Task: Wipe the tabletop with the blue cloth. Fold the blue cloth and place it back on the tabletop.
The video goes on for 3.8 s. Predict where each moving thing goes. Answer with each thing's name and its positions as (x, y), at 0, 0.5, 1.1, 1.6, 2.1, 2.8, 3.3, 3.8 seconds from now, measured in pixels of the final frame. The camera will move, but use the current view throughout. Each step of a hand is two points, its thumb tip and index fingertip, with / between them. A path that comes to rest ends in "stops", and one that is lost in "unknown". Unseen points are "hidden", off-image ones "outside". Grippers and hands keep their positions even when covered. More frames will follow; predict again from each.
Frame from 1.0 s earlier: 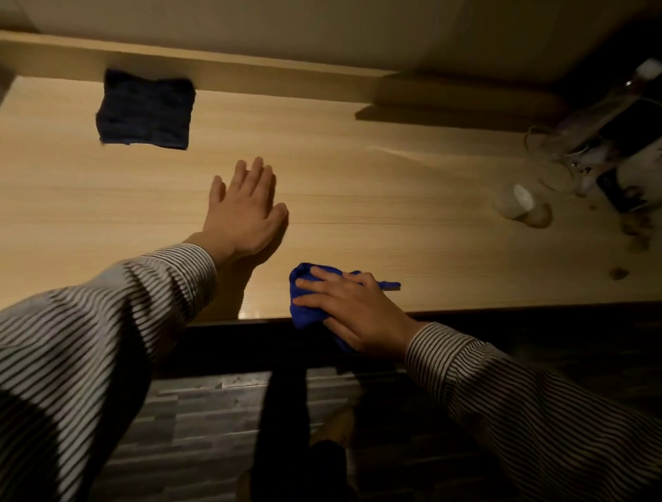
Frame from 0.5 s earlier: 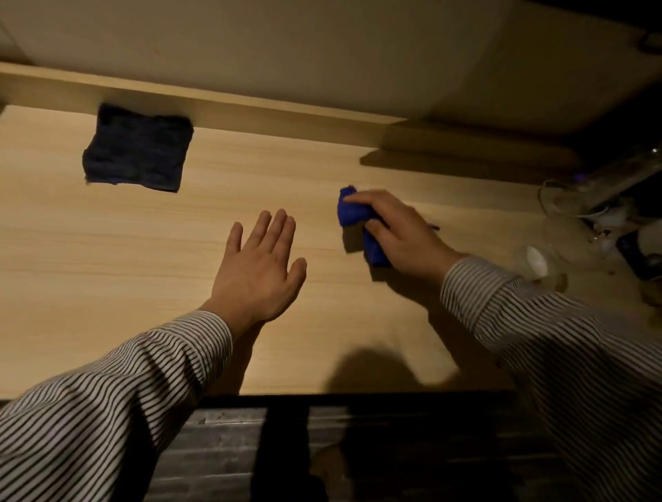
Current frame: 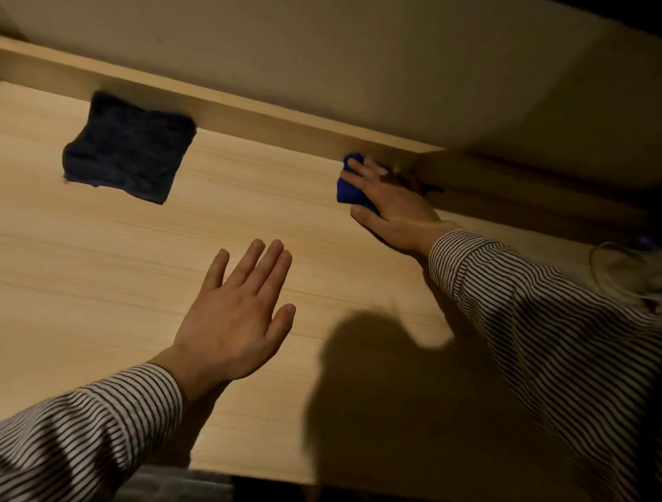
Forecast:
bright blue cloth: (362, 180) (362, 238) (345, 396) outside outside outside outside (23, 116)
left hand: (289, 303)/(283, 251) (289, 302)/(284, 250) (291, 304)/(284, 250) (232, 469)/(239, 489) outside outside outside (12, 129)/(24, 91)
right hand: (352, 206)/(344, 171) (348, 268)/(335, 230) (330, 430)/(311, 384) outside/(261, 499) unknown

